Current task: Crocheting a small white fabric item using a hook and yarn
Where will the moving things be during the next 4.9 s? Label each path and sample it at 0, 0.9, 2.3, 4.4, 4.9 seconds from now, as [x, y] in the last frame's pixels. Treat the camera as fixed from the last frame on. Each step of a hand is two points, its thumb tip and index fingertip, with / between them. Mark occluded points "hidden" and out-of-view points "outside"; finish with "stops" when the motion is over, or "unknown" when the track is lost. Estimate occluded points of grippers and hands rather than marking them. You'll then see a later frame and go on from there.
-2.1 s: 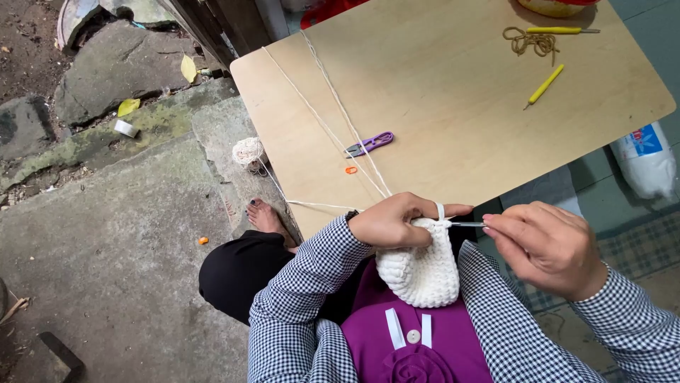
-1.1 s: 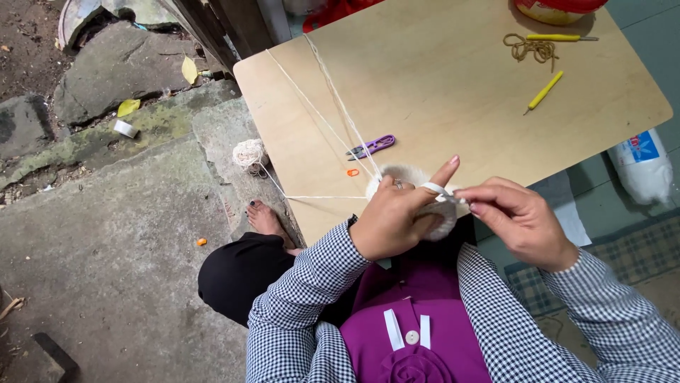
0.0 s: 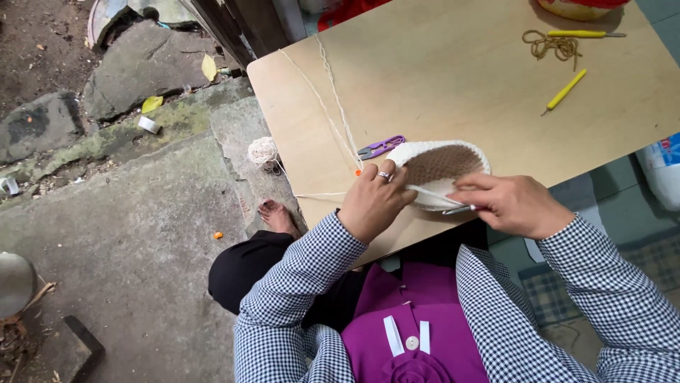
white crocheted pouch: [439, 173] [434, 140] hidden hidden hidden
pink-handled crochet hook: [467, 209] [489, 129] hidden hidden hidden
white yarn balls: [265, 153] [265, 153] [265, 153] [313, 234] [266, 18]
left hand: [401, 196]/[402, 197] [367, 139]/[377, 127] [277, 157]/[279, 160] [330, 232]/[321, 233] [258, 28]/[245, 18]
right hand: [481, 209]/[451, 197] [469, 143]/[479, 144] unknown

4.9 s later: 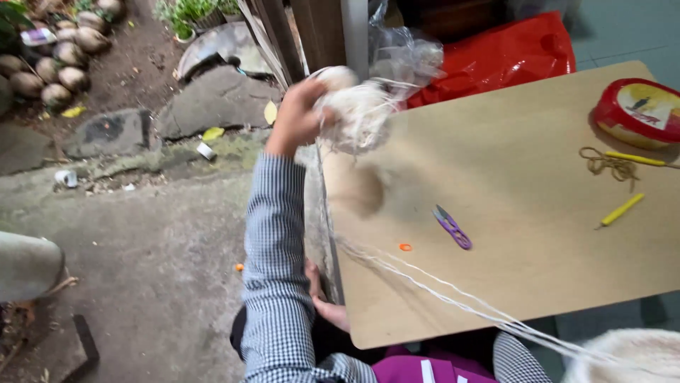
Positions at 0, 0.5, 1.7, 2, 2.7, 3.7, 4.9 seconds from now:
white crocheted pouch: hidden [652, 347] [477, 243] [484, 242] [483, 248] [471, 270] [472, 261]
pink-handled crochet hook: hidden hidden [510, 282] [525, 279] [539, 281] [535, 281] [534, 262]
white yarn balls: [353, 111] [449, 65] [412, 105] stops
left hand: [338, 110]/[328, 100] [413, 73]/[443, 41] [425, 271]/[444, 264] [438, 253]/[437, 255] [439, 264]/[444, 250] [427, 271]/[423, 255] [429, 251]/[433, 240]

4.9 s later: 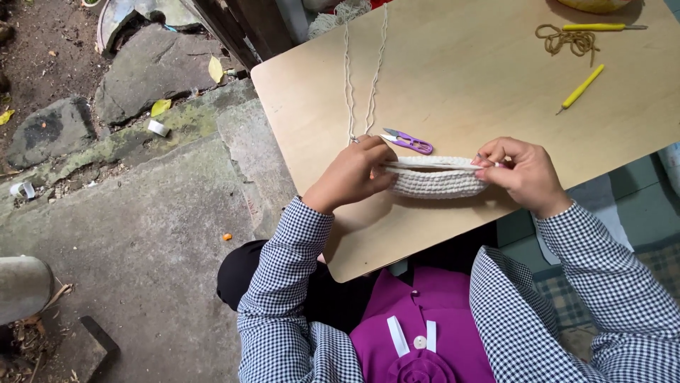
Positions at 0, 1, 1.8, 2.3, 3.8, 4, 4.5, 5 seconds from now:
white crocheted pouch: [436, 178] [460, 183] [432, 193] [441, 180] [416, 188] [416, 185] [416, 182] [418, 180]
pink-handled crochet hook: [497, 165] [548, 208] [482, 187] [486, 171] [458, 190] [456, 191] [481, 198] [477, 207]
left hand: [391, 178]/[393, 165] [395, 202]/[411, 203] [385, 201]/[383, 192] [417, 176]/[427, 161] [432, 207]/[437, 183] [435, 205]/[442, 184] [435, 201]/[428, 203] [436, 201]/[434, 200]
right hand: [478, 173]/[491, 174] [509, 215]/[498, 197] [485, 187]/[472, 179] [472, 183]/[467, 171] [463, 199]/[450, 181] [472, 200]/[451, 190] [502, 202]/[454, 193] [492, 216]/[453, 200]

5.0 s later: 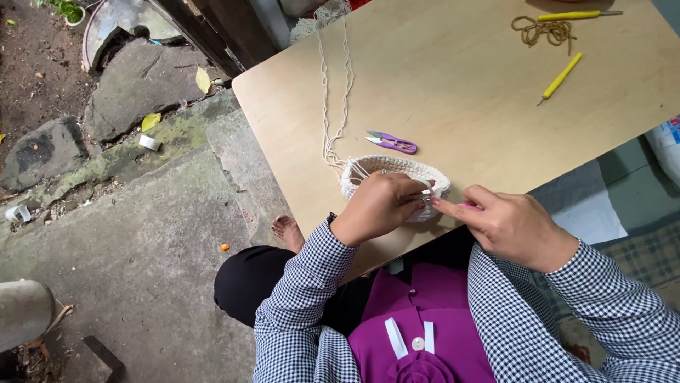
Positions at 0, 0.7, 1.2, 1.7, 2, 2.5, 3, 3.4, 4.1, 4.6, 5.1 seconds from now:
white crocheted pouch: [399, 182] [401, 183] [404, 185] [411, 192] [407, 186] [409, 197] [407, 209] [408, 211] [410, 204] [411, 199] [409, 184]
pink-handled crochet hook: [459, 205] [450, 214] [449, 210] [472, 224] [461, 213] [454, 213] [469, 218] [484, 220] [459, 213] [474, 216] [455, 204]
left hand: [418, 202]/[417, 201] [437, 210]/[439, 200] [426, 214]/[422, 197] [424, 214]/[414, 216] [441, 213]/[440, 212] [437, 228]/[436, 214] [421, 240]/[408, 219] [416, 240]/[427, 235] [421, 220]/[415, 220] [432, 220]/[443, 206] [439, 217]/[429, 210]
right hand: [475, 213]/[435, 200] [447, 216]/[439, 212] [445, 212]/[443, 206] [477, 237]/[472, 228] [465, 222]/[454, 194] [453, 220]/[452, 205] [487, 224]/[472, 216] [517, 218]/[490, 214] [474, 222]/[449, 209] [483, 227]/[453, 212] [455, 210]/[467, 196]

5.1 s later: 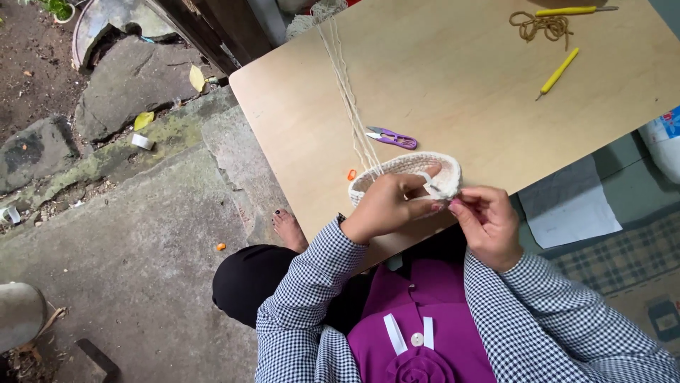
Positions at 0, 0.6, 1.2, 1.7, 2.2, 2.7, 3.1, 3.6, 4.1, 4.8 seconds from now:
white crocheted pouch: [409, 179] [416, 190] [419, 205] [419, 216] [417, 219] [416, 217] [416, 220] [415, 223] [414, 215] [415, 221]
pink-handled crochet hook: [455, 199] [468, 212] [462, 205] [471, 211] [479, 227] [465, 220] [464, 219] [480, 215] [470, 220] [468, 216]
left hand: [440, 211]/[430, 205] [444, 219]/[451, 209] [444, 223]/[446, 206] [423, 236]/[417, 213] [422, 240]/[423, 233] [425, 238]/[432, 231] [417, 240]/[439, 234] [418, 241]/[412, 229] [425, 236]/[434, 229] [420, 240]/[411, 221]
right hand: [455, 204]/[467, 190] [466, 214]/[450, 197] [469, 208]/[459, 198] [484, 213]/[474, 210] [488, 233]/[476, 222] [470, 225]/[454, 217] [477, 227]/[463, 218] [495, 213]/[468, 213] [476, 226]/[458, 214] [484, 217]/[470, 214]

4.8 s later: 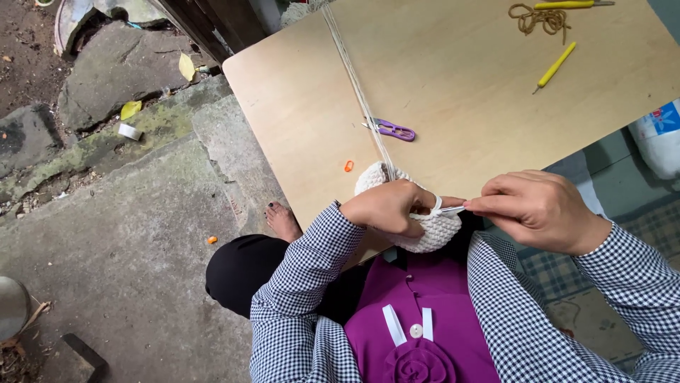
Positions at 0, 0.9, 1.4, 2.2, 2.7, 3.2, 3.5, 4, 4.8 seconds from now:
white crocheted pouch: [412, 213] [410, 205] [413, 199] [416, 195] [412, 175] [418, 206] [421, 210] [417, 216] [427, 220]
pink-handled crochet hook: [465, 207] [459, 212] [448, 195] [448, 191] [455, 190] [472, 209] [451, 197] [438, 206] [447, 193]
left hand: [417, 231]/[408, 213] [422, 230]/[410, 212] [425, 203]/[438, 184] [437, 206]/[441, 195] [432, 196]/[428, 193] [427, 211]/[431, 205] [422, 217]/[410, 213] [413, 226]/[415, 224] [439, 220]/[454, 192]
right hand: [482, 209]/[467, 206] [466, 216]/[446, 202] [469, 206]/[443, 194] [469, 207]/[448, 200] [450, 195]/[460, 181] [484, 216]/[473, 208] [457, 204]/[432, 188] [446, 205]/[427, 208] [458, 200]/[439, 192]

